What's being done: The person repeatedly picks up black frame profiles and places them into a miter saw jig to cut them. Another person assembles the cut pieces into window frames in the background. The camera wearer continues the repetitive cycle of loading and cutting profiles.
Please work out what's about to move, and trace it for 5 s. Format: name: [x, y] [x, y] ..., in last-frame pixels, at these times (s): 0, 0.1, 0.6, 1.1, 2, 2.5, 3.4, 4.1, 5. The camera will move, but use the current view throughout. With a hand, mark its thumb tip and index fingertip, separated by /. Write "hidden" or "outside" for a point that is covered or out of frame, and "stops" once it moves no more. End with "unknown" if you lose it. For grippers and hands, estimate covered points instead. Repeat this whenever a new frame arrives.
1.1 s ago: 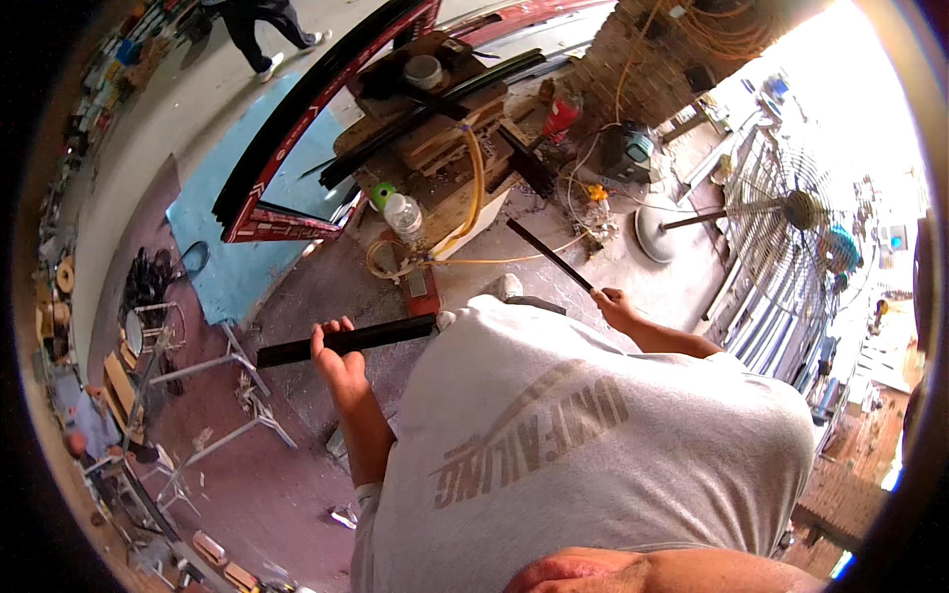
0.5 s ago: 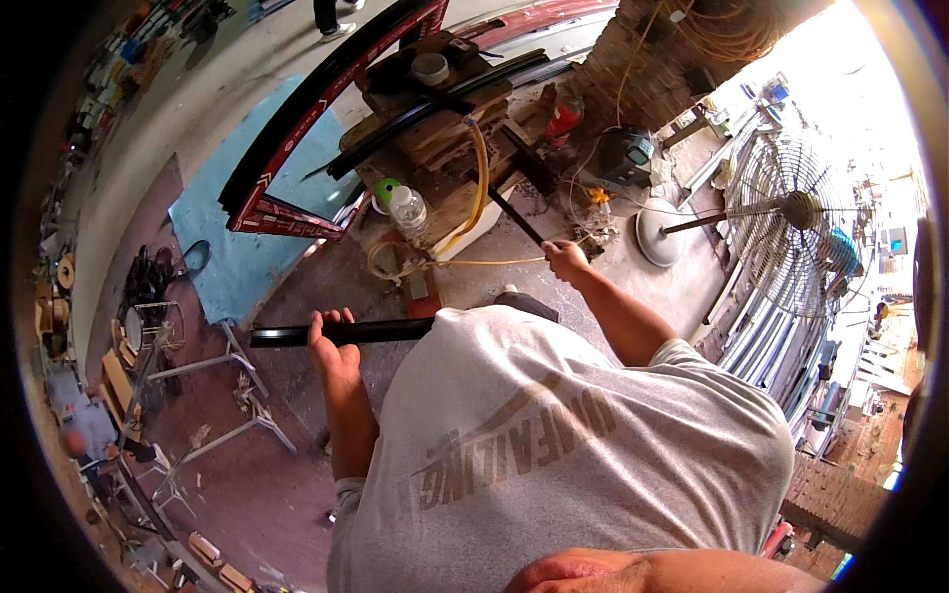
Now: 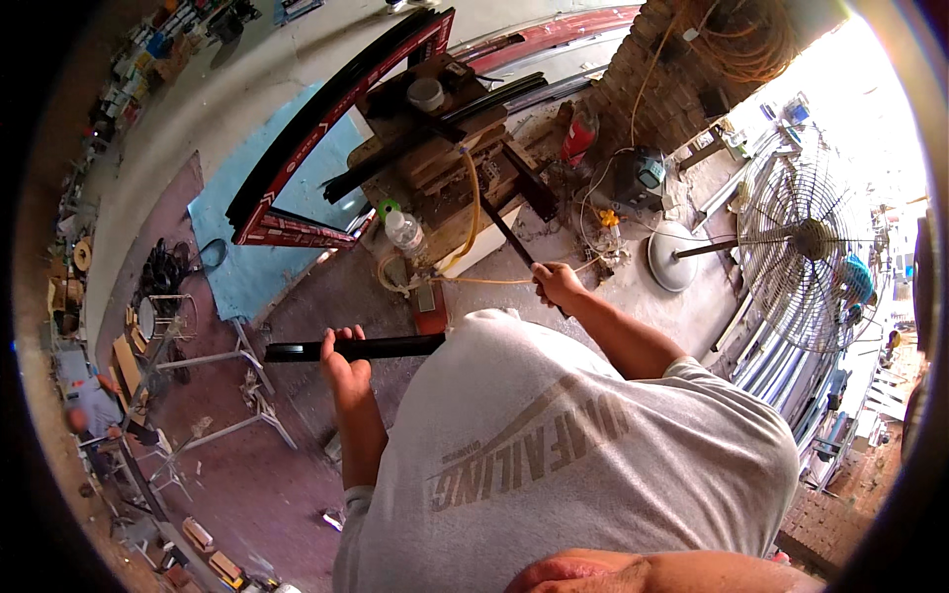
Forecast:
wide black frame profile: [378, 347] [382, 346] [397, 354] [385, 333] [382, 325] [379, 341] [383, 347] [397, 349] [396, 346]
thin black strip: [522, 254] [517, 251] [515, 250] [512, 250] [520, 243] [515, 242] [514, 248] [555, 290] [522, 253]
left hand: [328, 329]/[332, 333] [331, 327]/[335, 330] [344, 338]/[348, 342] [333, 315]/[339, 319] [345, 316]/[351, 316] [346, 329]/[351, 331] stops
right hand: [534, 263]/[537, 280] [526, 256]/[529, 273] [521, 256]/[523, 271] [518, 255]/[518, 271] [510, 230]/[512, 242] [503, 221]/[506, 235] [503, 231]/[507, 242] [556, 280]/[563, 285] [527, 251]/[524, 256]

